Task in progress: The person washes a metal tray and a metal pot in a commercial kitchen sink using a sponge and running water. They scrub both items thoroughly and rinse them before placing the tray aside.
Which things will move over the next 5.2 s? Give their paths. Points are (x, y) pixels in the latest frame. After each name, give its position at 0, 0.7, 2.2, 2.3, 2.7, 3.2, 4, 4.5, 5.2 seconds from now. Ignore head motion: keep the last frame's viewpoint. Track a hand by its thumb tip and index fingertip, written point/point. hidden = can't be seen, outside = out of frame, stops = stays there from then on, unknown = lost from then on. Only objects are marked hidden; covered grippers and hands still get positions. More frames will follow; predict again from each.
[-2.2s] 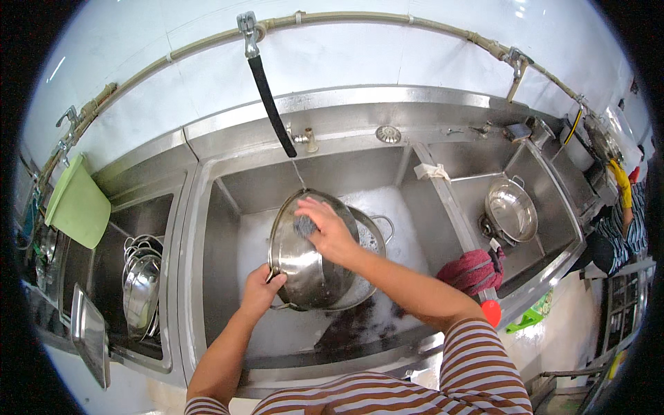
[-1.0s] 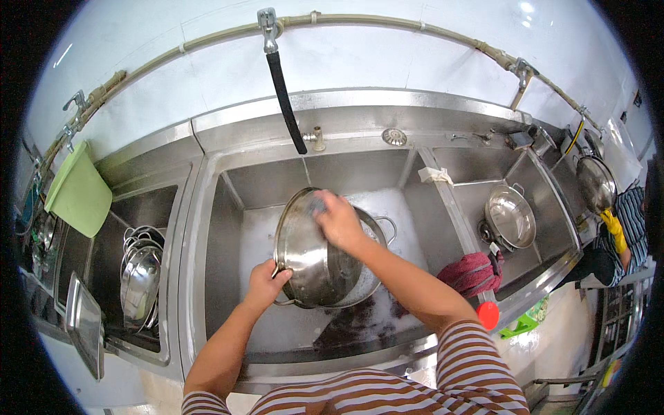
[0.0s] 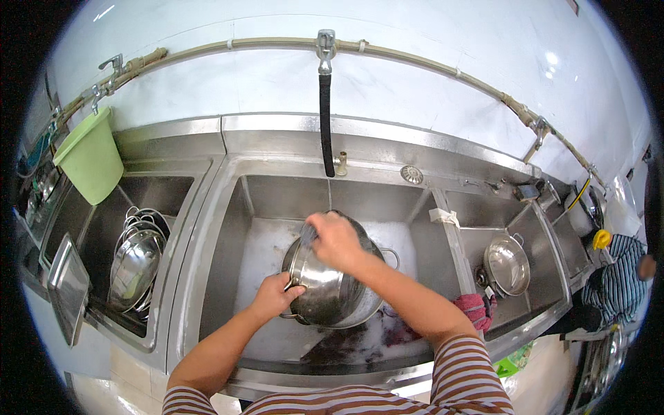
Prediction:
grey steel wool scrubber: (309, 234) (365, 166) (369, 143) (353, 170) (326, 205) (302, 256) (320, 247) (339, 224) (372, 250)
left hand: (302, 291)/(294, 286) (307, 283)/(302, 278) (293, 260)/(298, 266) (291, 260)/(296, 267) (286, 262)/(290, 271) (283, 265)/(286, 274) (291, 265)/(291, 272) (292, 264)/(288, 274) (271, 258)/(274, 268)
right hand: (315, 239)/(312, 223) (365, 171)/(364, 159) (365, 113)/(371, 121) (348, 151)/(356, 154) (316, 214)/(321, 210) (305, 255)/(306, 239) (320, 251)/(318, 237) (328, 232)/(330, 218) (359, 247)/(364, 247)

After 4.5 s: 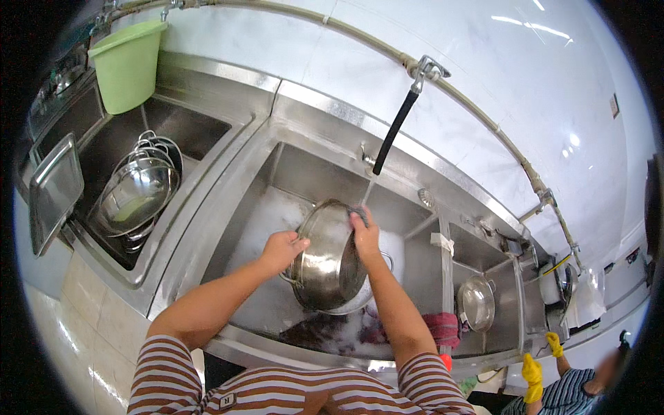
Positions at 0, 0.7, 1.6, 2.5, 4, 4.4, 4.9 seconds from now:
steel two-handled pot: (330, 256) (321, 254) (332, 228) (361, 215) (360, 231) (350, 231) (335, 230)
grey steel wool scrubber: (358, 217) (369, 250) hidden hidden hidden hidden (378, 249)
left hand: (306, 240)/(297, 248) (285, 228)/(284, 238) (279, 219)/(286, 222) (305, 200)/(312, 211) (325, 203)/(331, 206) (327, 215)/(323, 212) (318, 233)/(319, 218)
right hand: (347, 221)/(350, 209) (360, 244)/(361, 246) (378, 236)/(362, 232) (416, 219)/(406, 217) (395, 245)/(383, 236) (385, 244)/(372, 239) (377, 244)/(374, 243)

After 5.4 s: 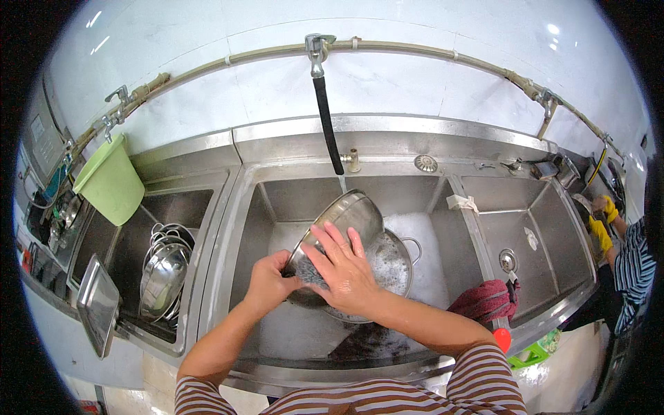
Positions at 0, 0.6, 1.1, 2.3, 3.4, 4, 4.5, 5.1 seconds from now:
steel two-handled pot: (334, 241) (323, 248) (304, 226) (343, 233) (307, 229) (321, 247) (336, 203) (391, 196)
grey steel wool scrubber: (309, 270) (352, 234) (373, 215) (405, 211) hidden hidden (412, 217) (452, 176)
left hand: (307, 277)/(299, 267) (306, 287)/(294, 277) (300, 281)/(292, 277) (301, 275)/(302, 275) (264, 257)/(261, 263) (273, 248)/(271, 261) (282, 247)/(282, 242) (358, 246)/(361, 245)
right hand: (317, 277)/(316, 239) (326, 244)/(330, 211) (374, 201)/(365, 210) (390, 229)/(398, 222) (351, 248)/(347, 245) (370, 268)/(362, 265) (388, 224)/(393, 216) (437, 194)/(441, 177)

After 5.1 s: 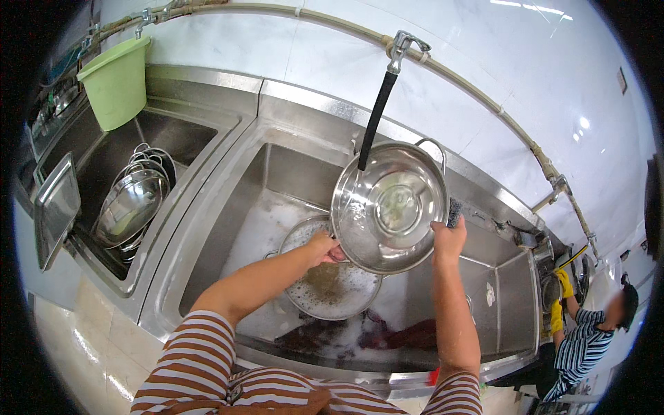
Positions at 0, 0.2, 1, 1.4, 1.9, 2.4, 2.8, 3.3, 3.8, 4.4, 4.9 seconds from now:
steel two-handled pot: (390, 207) (371, 223) (299, 212) (282, 230) (342, 219) (334, 196) (332, 196) (380, 231) (214, 173) (131, 192) (119, 211)
grey steel wool scrubber: (454, 213) (440, 221) hidden hidden hidden (353, 228) (363, 228) (367, 214) (372, 188) (379, 241) (366, 263)
left hand: (339, 242)/(341, 242) (312, 243)/(311, 245) (289, 249)/(280, 245) (266, 311)/(252, 299) (273, 245)/(282, 239) (270, 201)/(271, 197) (269, 202)/(274, 198) (308, 237)/(315, 224) (178, 217)/(183, 200) (128, 205)/(135, 204) (199, 233)/(205, 243)
right hand: (435, 223)/(444, 210) (421, 234)/(425, 227) (323, 245)/(319, 242) (295, 245)/(294, 243) (334, 204)/(327, 204) (364, 213)/(358, 212) (369, 217)/(369, 215) (404, 230)/(398, 226) (372, 185)/(364, 183) (375, 239)/(369, 241) (362, 272)/(368, 259)

